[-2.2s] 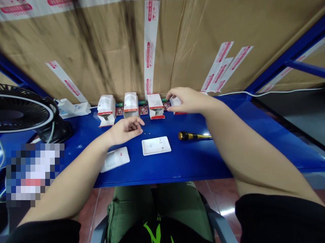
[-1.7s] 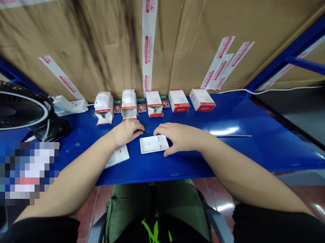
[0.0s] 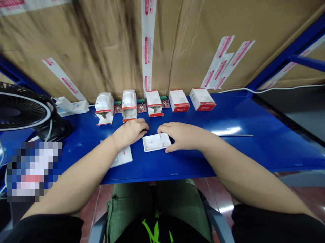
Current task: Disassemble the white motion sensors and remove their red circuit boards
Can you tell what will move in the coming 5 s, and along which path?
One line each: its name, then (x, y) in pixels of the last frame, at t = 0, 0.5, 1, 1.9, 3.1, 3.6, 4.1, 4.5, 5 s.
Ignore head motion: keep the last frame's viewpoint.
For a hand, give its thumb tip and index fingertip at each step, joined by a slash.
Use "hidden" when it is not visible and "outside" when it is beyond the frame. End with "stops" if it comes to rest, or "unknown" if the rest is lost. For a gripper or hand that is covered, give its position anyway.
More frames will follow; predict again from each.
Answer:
white sensor front cover with lens: (121, 157) (121, 157) (121, 157) (139, 132) (152, 133) stops
left hand: (144, 130)/(147, 132) (145, 131)/(147, 134) (143, 136)/(145, 140) (131, 142)/(135, 129) (147, 143)/(151, 129) (146, 141)/(150, 128) (146, 141)/(150, 128) (147, 141)/(151, 128) (150, 144)/(150, 130)
right hand: (166, 151)/(160, 139) (166, 151)/(159, 138) (166, 150)/(159, 138) (161, 146)/(156, 134) (160, 143)/(156, 132) (164, 139)/(155, 131) (164, 140)/(155, 131) (163, 140)/(154, 130) (158, 138)/(152, 130)

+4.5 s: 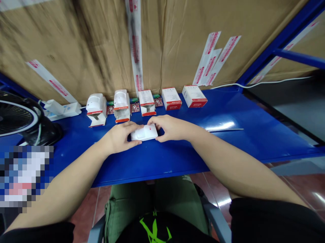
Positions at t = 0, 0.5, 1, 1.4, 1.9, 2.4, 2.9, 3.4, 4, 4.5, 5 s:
white sensor front cover with lens: (144, 132) (144, 133) (145, 134) (147, 126) (144, 97) stops
red and white cardboard box: (171, 99) (171, 99) (171, 99) (171, 99) (171, 99) (171, 99) (171, 99) (171, 99) (169, 97) (167, 95) (135, 134)
left hand: (140, 141)/(144, 128) (143, 144)/(143, 130) (139, 136)/(137, 134) (132, 131)/(131, 131) (130, 131)/(133, 129) (131, 128)/(120, 133) outside outside/(139, 242) (119, 236)/outside (127, 134)/(118, 142) (135, 143)/(138, 121)
right hand: (157, 139)/(147, 130) (151, 138)/(145, 129) (148, 145)/(139, 130) (149, 140)/(141, 122) (145, 106)/(139, 91) (151, 99)/(152, 93) outside outside (162, 103)/(163, 96) (169, 99)/(171, 91) (139, 145)/(144, 142)

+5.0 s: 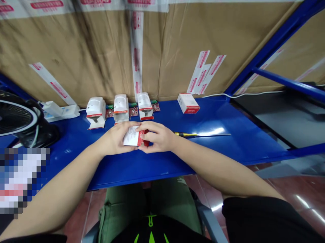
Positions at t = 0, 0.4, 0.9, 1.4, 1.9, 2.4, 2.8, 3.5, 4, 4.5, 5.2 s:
red and white cardboard box: (135, 137) (133, 129) (134, 126) (134, 126) (125, 129) (121, 137) stops
white motion sensor: hidden hidden hidden (148, 120) (159, 113) (140, 120) (132, 117) (135, 119) (134, 118) (139, 121) (149, 113)
clear plastic bag: hidden hidden (148, 122) (151, 119) (160, 112) (143, 119) (138, 114) (140, 118) (139, 119) (137, 121) (124, 112)
left hand: (134, 146)/(138, 125) (138, 139)/(135, 117) (133, 131)/(135, 114) (133, 130)/(134, 113) (124, 139)/(126, 118) (134, 130)/(133, 116) (127, 122)/(123, 115) (127, 124)/(122, 117) (122, 117)/(113, 121) (130, 125)/(121, 123) (114, 111)/(106, 115)
right hand: (139, 148)/(143, 144) (148, 133)/(144, 132) (147, 127)/(153, 133) (151, 115)/(158, 118) (167, 98)/(171, 104) (157, 108)/(161, 114) (154, 118)/(160, 110) (151, 128)/(153, 122) (153, 123)/(149, 124) (146, 130)/(148, 126) (156, 117)/(159, 115)

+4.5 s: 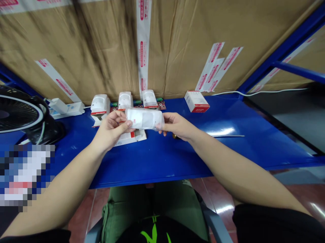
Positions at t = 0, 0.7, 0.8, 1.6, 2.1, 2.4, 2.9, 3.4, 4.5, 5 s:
red and white cardboard box: (125, 137) (125, 137) (125, 137) (125, 137) (125, 137) (125, 137) (129, 130) (136, 130) (139, 128) (140, 128)
white motion sensor: (144, 119) (155, 111) (161, 106) (153, 151) (149, 155) stops
clear plastic bag: (142, 119) (128, 110) (118, 104) (132, 113) (148, 125) (154, 125) (170, 120) (157, 128) (156, 122) (155, 119)
left hand: (134, 123)/(125, 121) (117, 108)/(110, 112) (103, 101)/(97, 109) (116, 109)/(110, 110) (134, 129)/(126, 131) (137, 135)/(133, 132) (130, 141)/(133, 123) (139, 138)/(141, 123) (140, 134)/(143, 121) (140, 134)/(144, 119)
right hand: (152, 129)/(153, 125) (163, 115)/(165, 113) (169, 108)/(170, 108) (159, 161)/(151, 146) (151, 135)/(151, 111) (159, 126)/(154, 124) (163, 114)/(171, 120) (154, 129)/(148, 131) (155, 128)/(146, 120) (148, 143)/(143, 125)

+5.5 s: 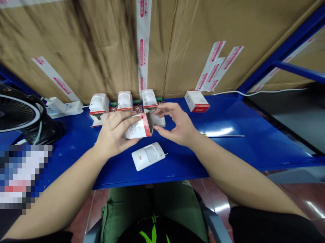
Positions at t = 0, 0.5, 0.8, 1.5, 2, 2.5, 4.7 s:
red and white cardboard box: (138, 127) (137, 126) (136, 125) (140, 127) (142, 130) (184, 97) (174, 105)
white motion sensor: (148, 156) (148, 156) (148, 156) (148, 156) (148, 156) (148, 156) (133, 128)
black and yellow screwdriver: (206, 136) (206, 136) (206, 136) (206, 136) (206, 136) (206, 136) (223, 102)
left hand: (139, 135)/(141, 118) (140, 134)/(141, 117) (136, 133)/(138, 115) (139, 136)/(141, 119) (139, 138)/(144, 124) (131, 126)/(131, 116) (133, 133)/(131, 119)
right hand: (155, 127)/(151, 109) (152, 132)/(144, 124) (156, 124)/(160, 107) (149, 137)/(149, 117) (149, 146)/(147, 127) (182, 104)/(189, 95) (263, 61)/(246, 66)

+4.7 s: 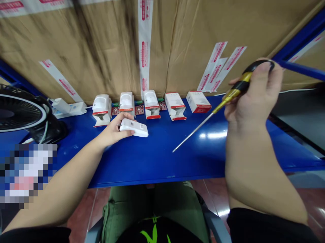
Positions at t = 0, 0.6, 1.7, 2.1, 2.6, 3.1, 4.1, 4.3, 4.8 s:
white motion sensor: (134, 128) (131, 136) (131, 135) (134, 134) (135, 134) (133, 130) (136, 136) stops
black and yellow screwdriver: (224, 103) (201, 90) (190, 132) (187, 133) (187, 133) (190, 130) (189, 134) stops
left hand: (134, 133)/(132, 120) (127, 143)/(133, 133) (142, 143)/(146, 130) (145, 144)/(148, 134) (145, 143)/(148, 132) (136, 135)/(139, 116) (142, 143)/(149, 134) (142, 143)/(149, 135) (143, 142)/(148, 131)
right hand: (265, 62)/(248, 66) (215, 95)/(220, 95) (187, 136)/(193, 141) (183, 137)/(188, 142) (183, 137)/(188, 142) (186, 134)/(190, 138) (186, 139)/(189, 142) (186, 139)/(189, 142) (186, 137)/(193, 142)

